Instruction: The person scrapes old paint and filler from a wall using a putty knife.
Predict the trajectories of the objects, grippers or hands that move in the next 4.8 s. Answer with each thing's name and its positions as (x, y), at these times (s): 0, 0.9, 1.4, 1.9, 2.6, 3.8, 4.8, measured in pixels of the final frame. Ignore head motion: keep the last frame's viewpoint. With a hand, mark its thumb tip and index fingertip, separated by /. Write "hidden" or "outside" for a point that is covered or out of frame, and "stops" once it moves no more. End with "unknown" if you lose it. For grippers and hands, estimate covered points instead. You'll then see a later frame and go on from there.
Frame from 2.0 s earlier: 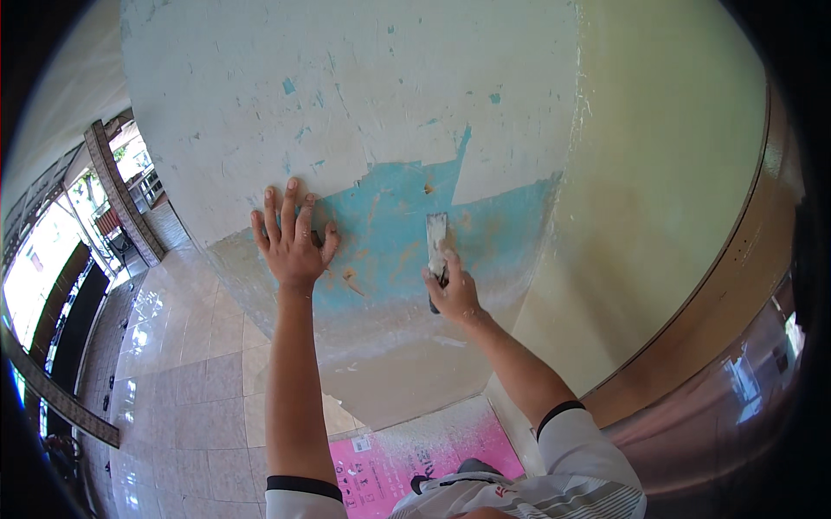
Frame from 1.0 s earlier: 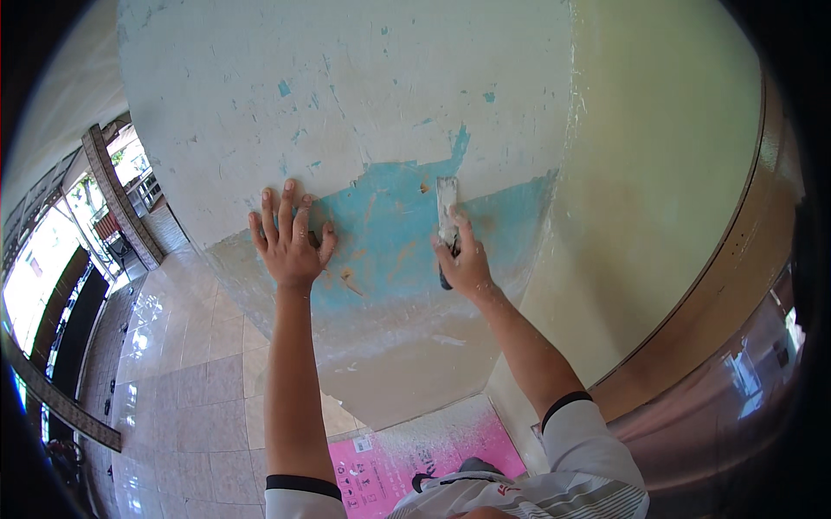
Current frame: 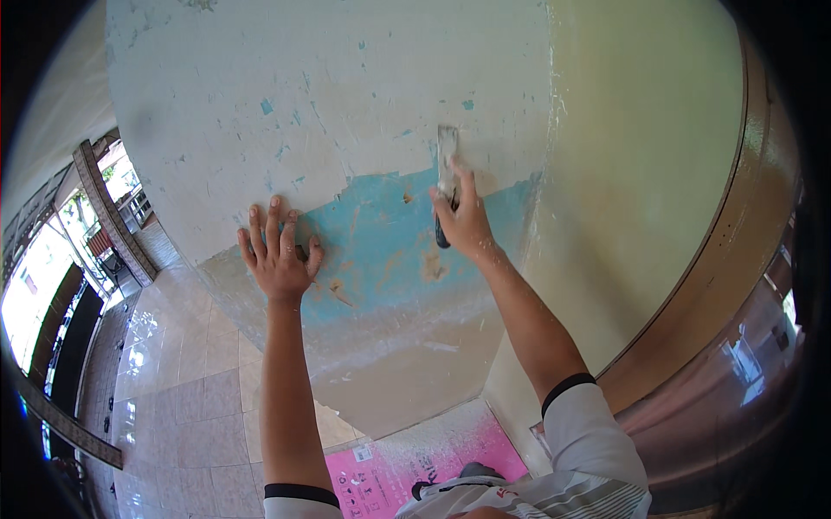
metal putty knife with black handle: (447, 182) (469, 201) (478, 186) (483, 192) (408, 256) (415, 258) (412, 239)
left hand: (309, 232)/(294, 213) (308, 232)/(292, 214) (306, 230)/(287, 211) (319, 236)/(299, 208) (427, 253)/(395, 240) (420, 276)/(406, 249) (419, 258)/(409, 226)
right hand: (434, 194)/(451, 161) (459, 209)/(472, 176) (468, 198)/(481, 164) (471, 200)/(486, 166) (427, 253)/(411, 245) (436, 131)/(416, 80) unknown

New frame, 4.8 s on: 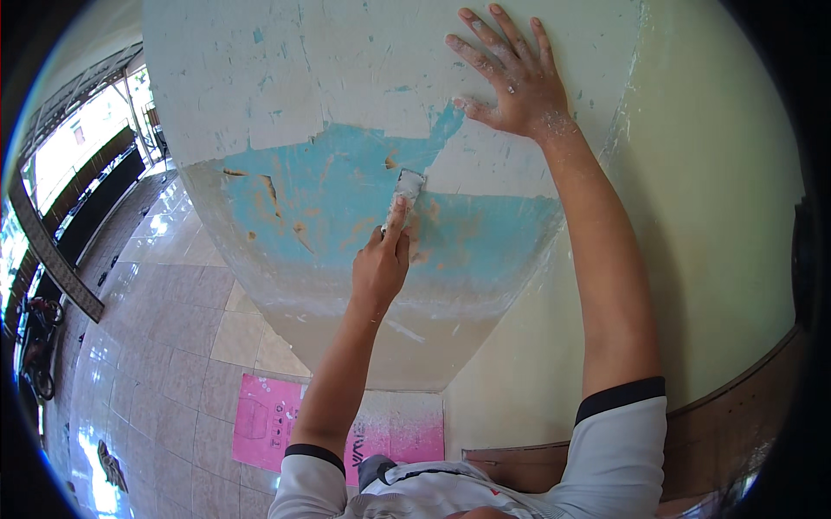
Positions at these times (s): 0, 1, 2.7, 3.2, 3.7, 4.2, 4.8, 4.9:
metal putty knife with black handle: (400, 210) (404, 209) (410, 222) (414, 230) (422, 217) (423, 224) (430, 224) (427, 229)
left hand: (401, 233)/(399, 196) (408, 235)/(404, 200) (416, 245)/(415, 213) (422, 250)/(419, 222) (426, 244)/(424, 214) (423, 250)/(423, 218) (428, 254)/(428, 222) (430, 255)/(430, 222)

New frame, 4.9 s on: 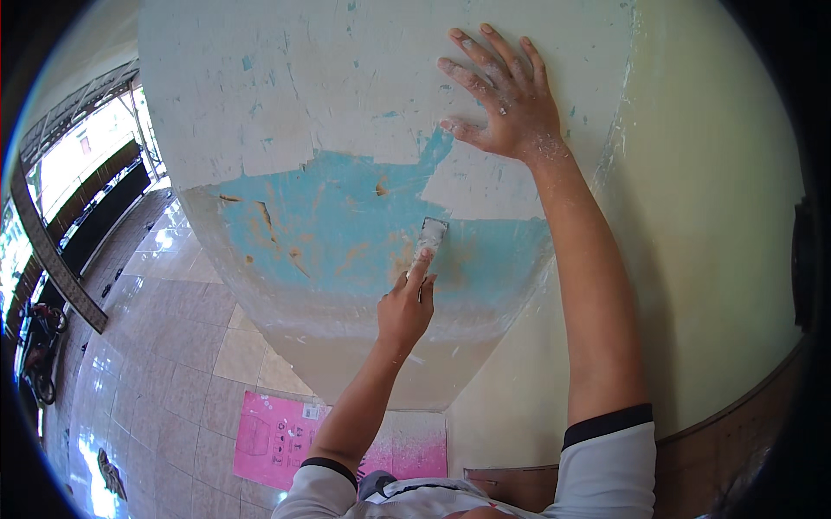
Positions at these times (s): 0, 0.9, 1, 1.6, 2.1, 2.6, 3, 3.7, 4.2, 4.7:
metal putty knife with black handle: (425, 253) (407, 231) (406, 234) (400, 227) (401, 224) (396, 223) (409, 248) (478, 253) (472, 237) (457, 242)
left hand: (427, 279)/(427, 247) (407, 264)/(407, 231) (404, 266)/(405, 234) (395, 257)/(402, 223) (396, 253)/(406, 219) (391, 256)/(392, 215) (412, 250)/(419, 239) (346, 194)/(329, 135) (340, 192)/(325, 146) (340, 188)/(323, 144)

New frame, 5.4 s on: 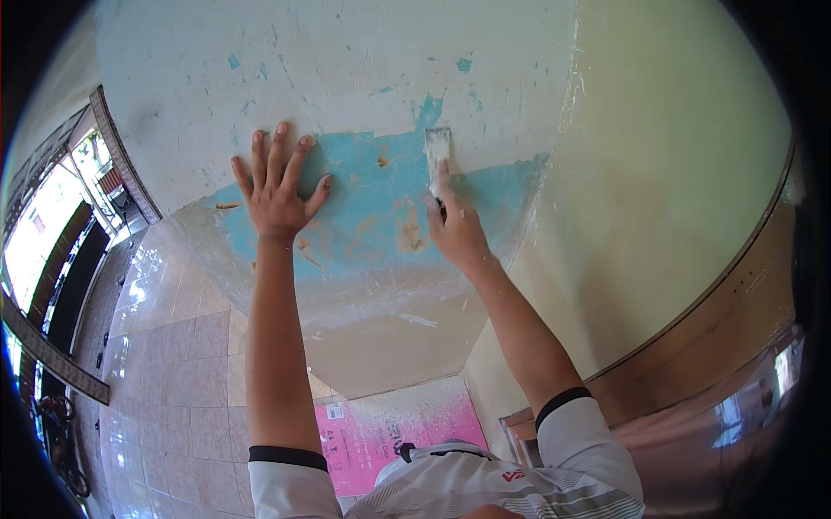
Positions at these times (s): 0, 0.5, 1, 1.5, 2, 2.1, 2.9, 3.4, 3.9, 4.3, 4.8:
metal putty knife with black handle: (439, 178) (448, 175) (456, 177) (466, 214) (456, 230) (454, 227) (445, 223) (439, 225) (444, 230) (457, 222) (473, 217)
right hand: (432, 211)/(445, 166) (438, 203)/(454, 158) (448, 204)/(462, 162) (457, 237)/(469, 201) (446, 244)/(462, 209) (444, 240)/(461, 205) (433, 235)/(455, 202) (429, 233)/(451, 200) (434, 234)/(456, 200) (445, 232)/(464, 195) (465, 234)/(473, 196)

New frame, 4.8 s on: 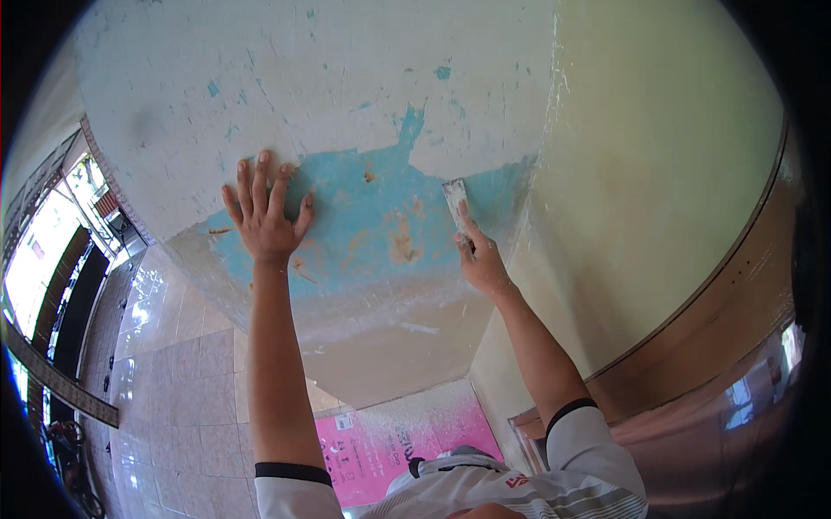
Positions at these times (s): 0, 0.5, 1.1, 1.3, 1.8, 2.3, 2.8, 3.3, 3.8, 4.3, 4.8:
metal putty knife with black handle: (462, 222) (462, 221) (473, 216) (471, 219) (479, 218) (486, 210) (496, 213) (498, 208) (501, 204) (508, 209) (518, 194)
left hand: (304, 191)/(286, 164) (303, 188)/(285, 162) (304, 188)/(286, 162) (303, 189)/(285, 163) (315, 187)/(285, 157) (385, 192)/(363, 155) (383, 191)/(363, 157) unknown
right hand: (456, 239)/(462, 201) (453, 235)/(462, 200) (464, 225)/(473, 192) (465, 226)/(472, 194) (469, 220)/(476, 188) (478, 218)/(487, 185) (488, 215)/(498, 180) (489, 213)/(498, 179) (493, 210)/(503, 177) (503, 208)/(513, 176) (512, 195)/(522, 164)

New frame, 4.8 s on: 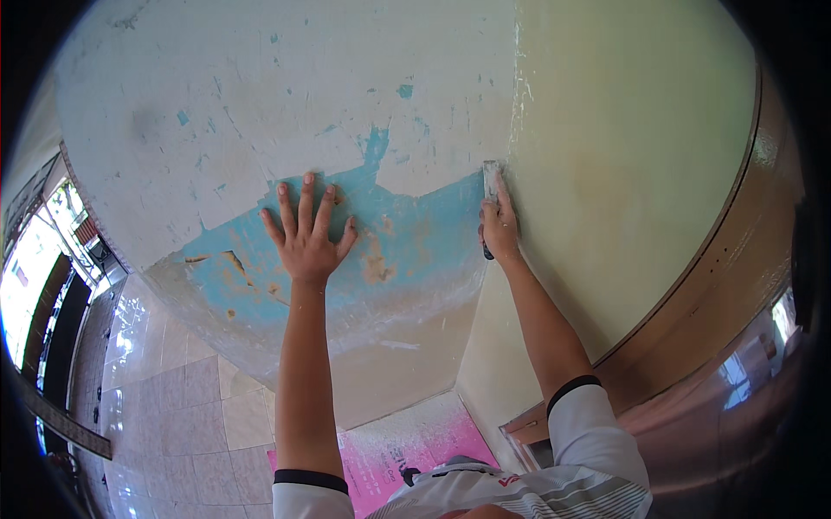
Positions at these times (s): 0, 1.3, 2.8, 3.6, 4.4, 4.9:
metal putty knife with black handle: (491, 206) (493, 216) (486, 223) (490, 204) stops

